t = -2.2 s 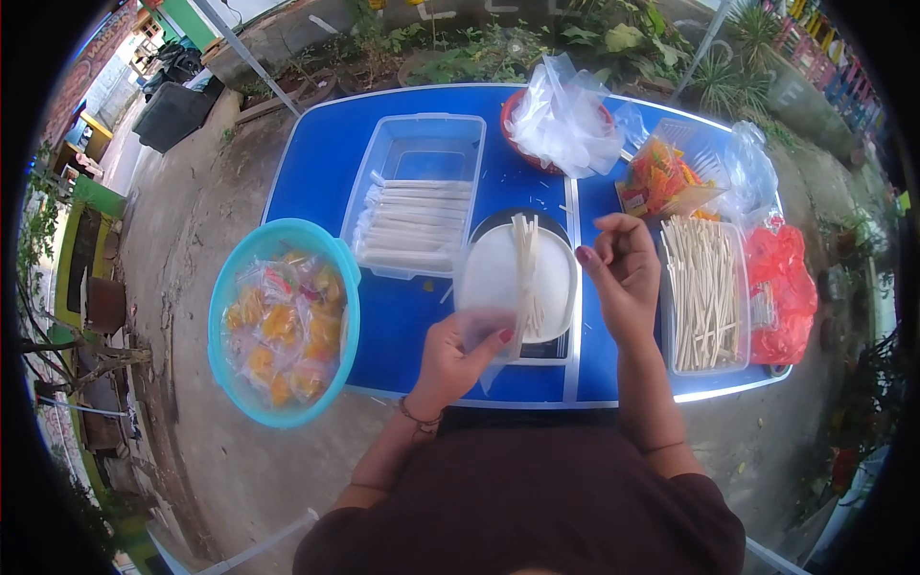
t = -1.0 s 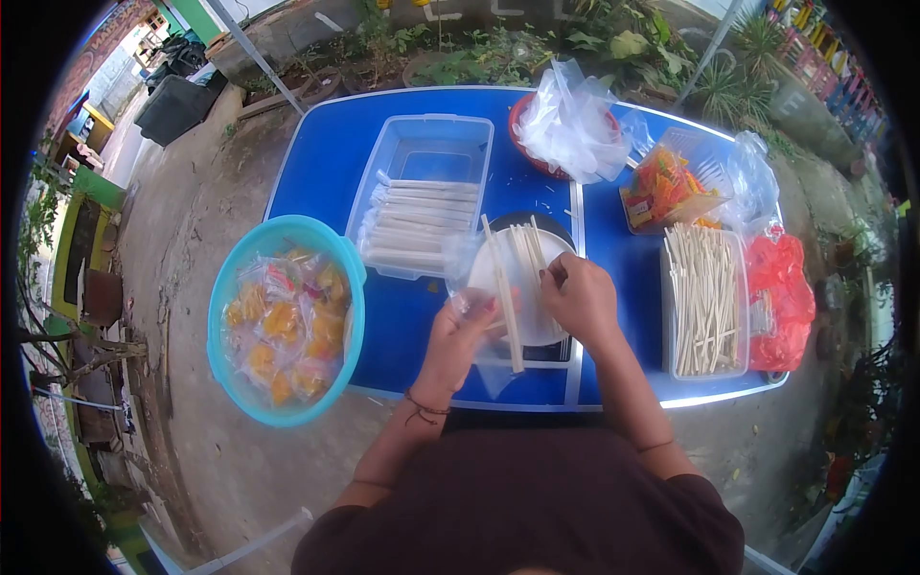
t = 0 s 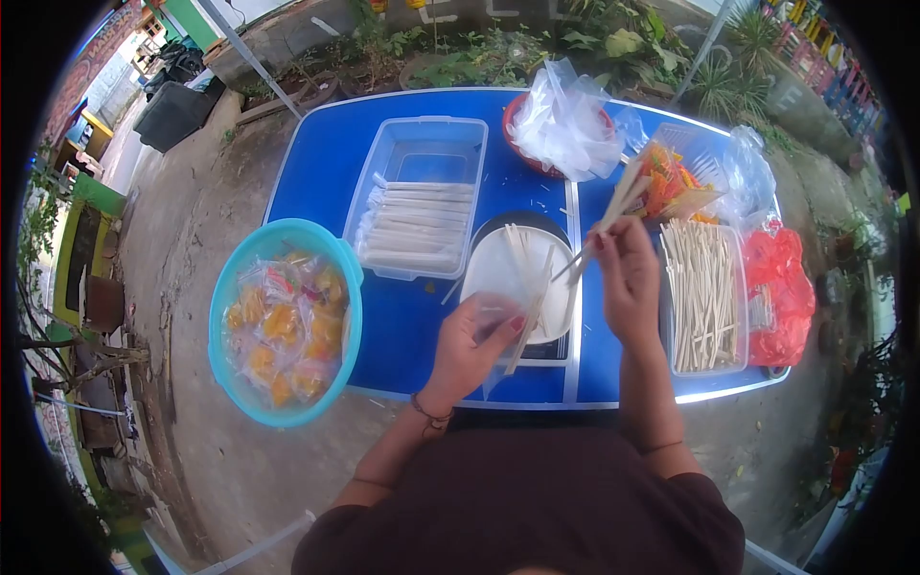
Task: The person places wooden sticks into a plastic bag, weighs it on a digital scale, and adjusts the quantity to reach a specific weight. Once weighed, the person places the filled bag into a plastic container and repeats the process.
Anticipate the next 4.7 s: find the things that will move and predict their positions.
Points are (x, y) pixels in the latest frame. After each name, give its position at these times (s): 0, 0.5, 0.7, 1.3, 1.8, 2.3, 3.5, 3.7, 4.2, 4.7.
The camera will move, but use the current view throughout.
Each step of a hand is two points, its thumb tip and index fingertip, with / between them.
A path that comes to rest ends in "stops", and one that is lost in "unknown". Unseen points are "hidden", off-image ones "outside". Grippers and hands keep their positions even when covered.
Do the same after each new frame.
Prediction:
clear plastic bag: (517, 312) (518, 310) (516, 312) (517, 319) (518, 320) (523, 316) (525, 315) (526, 316) (514, 330) (515, 330)
small bunch of wooden sticks: (609, 223) (629, 244) (593, 249) (649, 237) (632, 242) (566, 251) hidden hidden hidden hidden
right hand: (594, 237)/(591, 237) (611, 258)/(601, 237) (596, 271)/(580, 255) (646, 238)/(636, 236) (614, 252)/(607, 243) (561, 270)/(559, 248) (578, 266)/(575, 225) (575, 271)/(564, 249) (545, 322)/(552, 296) (543, 325)/(548, 314)

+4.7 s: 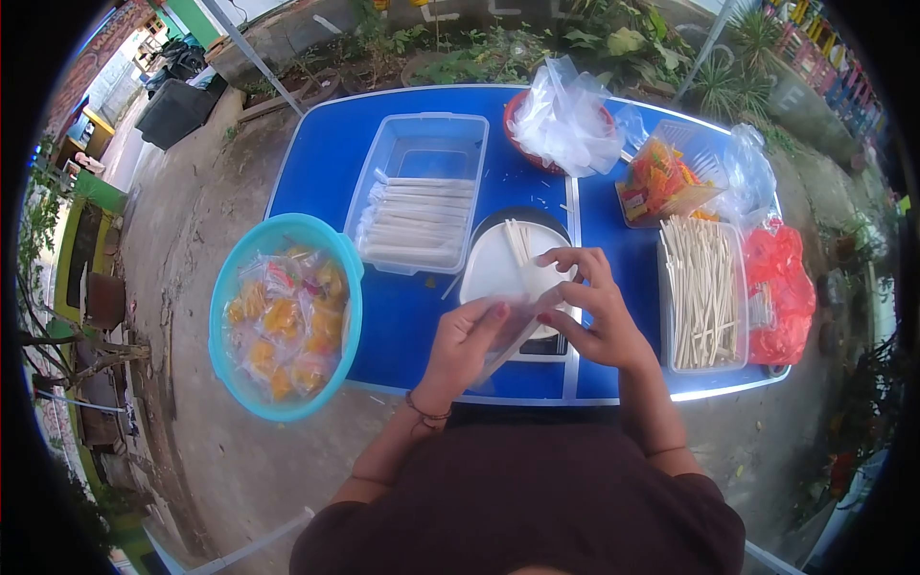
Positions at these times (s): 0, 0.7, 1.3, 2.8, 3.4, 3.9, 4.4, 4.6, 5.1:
clear plastic bag: (515, 323) (484, 309) (491, 312) (518, 316) (519, 315) (520, 313) (484, 307) (491, 312) (499, 309)
few wooden sticks: (520, 259) (520, 261) (523, 265) (562, 244) hidden hidden hidden hidden hidden
left hand: (509, 313)/(524, 303) (478, 296)/(493, 286) (491, 300)/(506, 283) (521, 316)/(532, 310) (516, 313)/(529, 310) (514, 324)/(522, 320) (489, 298)/(498, 296) (496, 301)/(505, 301) (498, 304)/(511, 305)
right hand: (542, 318)/(547, 308) (521, 285)/(543, 279) (532, 288)/(546, 286) (559, 265)/(557, 265) (554, 278)/(545, 246) (553, 281)/(557, 270) (544, 319)/(562, 313) (554, 315)/(568, 316) (555, 307)/(563, 306)

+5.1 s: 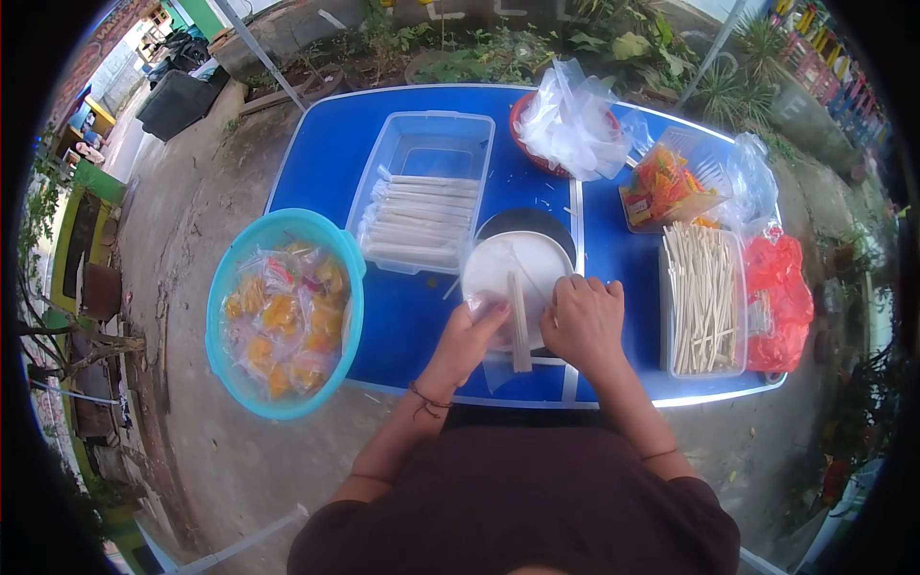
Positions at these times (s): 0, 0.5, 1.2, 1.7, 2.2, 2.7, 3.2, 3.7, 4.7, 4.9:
clear plastic bag: (502, 310) (501, 289) (510, 266) (530, 293) (537, 303) (522, 295) (487, 287) (523, 314) (497, 275) (472, 268)
single wooden stick: (532, 285) (546, 281) (541, 252) (667, 232) (608, 256) hidden hidden hidden hidden hidden
white scale plate: (517, 290) (525, 283) (528, 257) stops
left hand: (502, 306)/(514, 307) (505, 282)/(514, 282) (514, 260)/(527, 258) (524, 316)/(526, 314) (530, 334)/(532, 327) (513, 317)/(519, 313) (482, 297)/(488, 292) (523, 327)/(528, 314) (507, 305)/(495, 286) (501, 293)/(490, 275)
right hand: (558, 310)/(566, 310) (557, 292)/(565, 289) (548, 273)/(554, 267) (653, 239)/(657, 228) (600, 257)/(611, 214) (595, 274)/(589, 247) (541, 316)/(546, 314) (555, 286)/(559, 270) (515, 340)/(522, 315) (526, 321)/(531, 304)

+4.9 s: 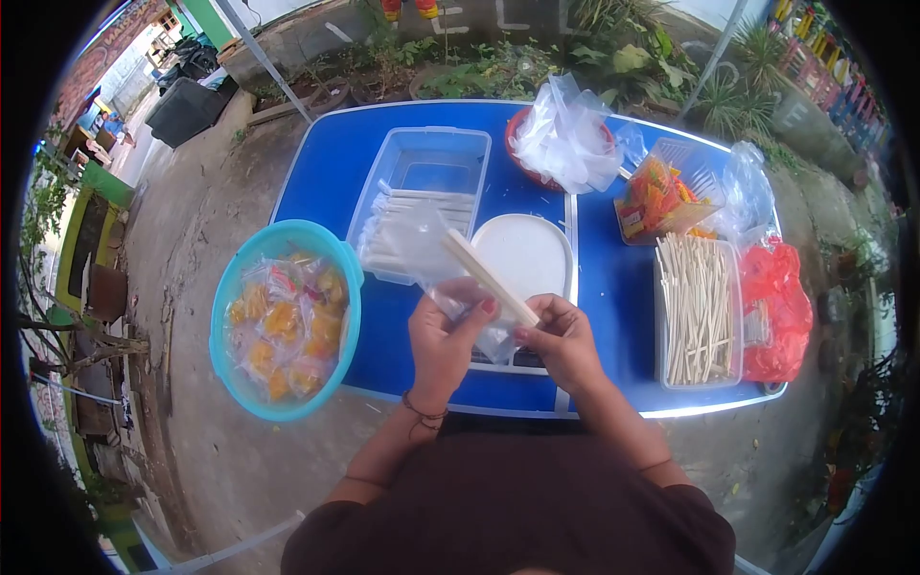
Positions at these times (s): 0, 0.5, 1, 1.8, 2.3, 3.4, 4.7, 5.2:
clear plastic bag: (463, 279) (496, 288) (524, 320) (497, 285) (498, 294) (483, 291) (486, 295) (467, 284)
left hand: (490, 302)/(480, 286) (507, 305)/(506, 293) (525, 325)/(523, 312) (509, 294)/(506, 282) (505, 293)/(508, 277) (496, 285)/(499, 270) (495, 297)/(499, 277) (482, 287)/(484, 261)
right hand: (515, 331)/(521, 314) (530, 332)/(527, 315) (550, 318)/(543, 303) (527, 328)/(524, 298) (541, 329)/(542, 286) (541, 342)/(530, 303) (528, 350)/(522, 304) (526, 330)/(502, 305)

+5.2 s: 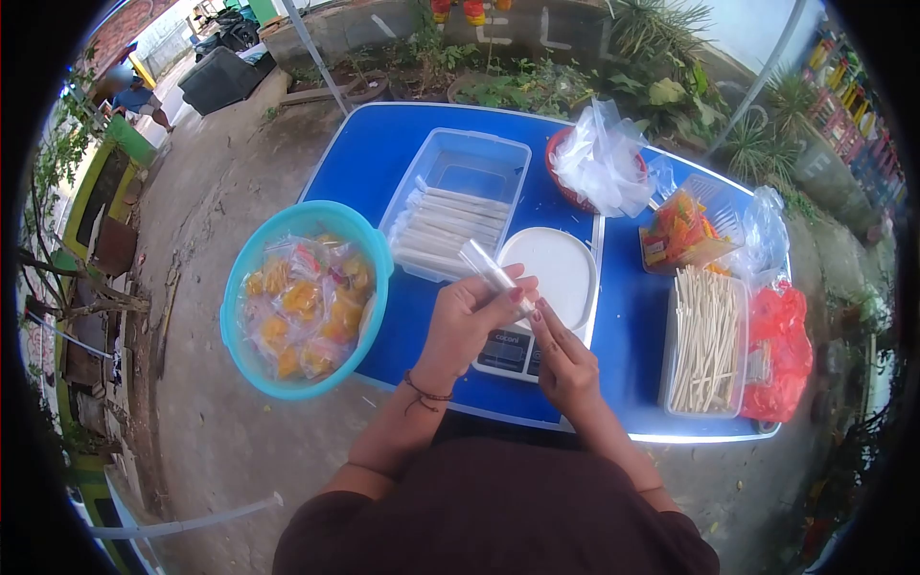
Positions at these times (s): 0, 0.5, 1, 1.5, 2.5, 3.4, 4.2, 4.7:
clear plastic bag: (503, 286) (500, 294) (452, 167) (464, 188) (465, 202) (465, 194) stops
left hand: (516, 292)/(519, 268) (501, 305)/(495, 266) (443, 163)/(422, 145) (455, 202)/(444, 175) (457, 202)/(442, 196) (683, 361)/(692, 344) stops
right hand: (550, 339)/(533, 311) (536, 341)/(529, 326) (499, 199)/(494, 187) (499, 190)/(489, 183) (491, 208)/(490, 206) (711, 354)/(721, 353) (707, 346)/(716, 345) (704, 344)/(711, 347)

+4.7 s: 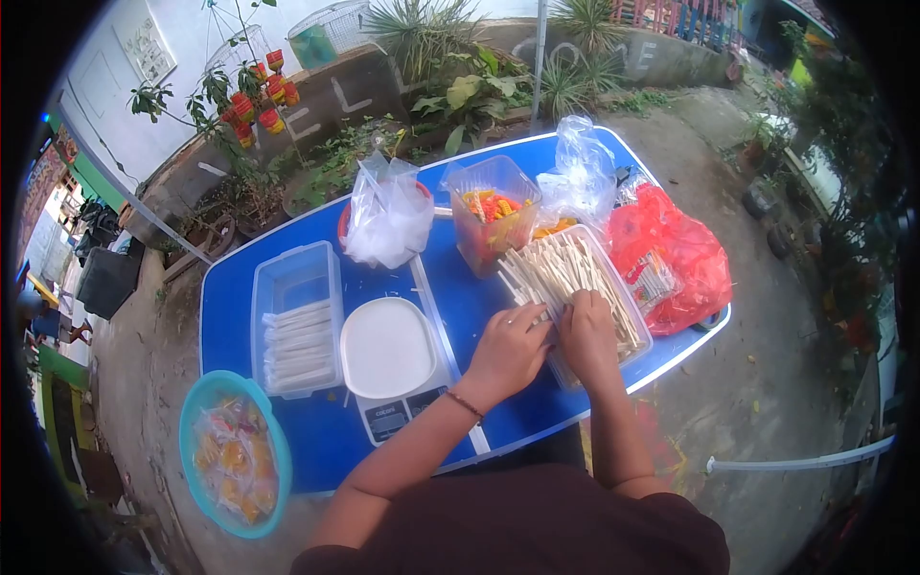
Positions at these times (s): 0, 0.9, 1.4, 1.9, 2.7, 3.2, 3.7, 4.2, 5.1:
thick bunch of wooden sticks: (559, 292) (555, 270) (485, 243) (320, 282) (373, 339) (389, 330) (384, 358) (352, 375) (350, 370)
left hand: (546, 348)/(550, 323) (576, 289)/(586, 279) (487, 236)/(502, 246) (342, 274)/(351, 287) (393, 335)/(393, 338) (401, 330)/(404, 318) (384, 357)/(405, 349) (353, 367)/(369, 354) (352, 359)/(358, 345)
right hand: (563, 310)/(574, 308) (567, 303)/(572, 288) (556, 327)/(566, 313) (388, 355)/(390, 333) (397, 356)/(378, 299) (374, 336)/(373, 286) (363, 323)/(379, 328) (368, 378)/(380, 373) (390, 352)/(393, 344)

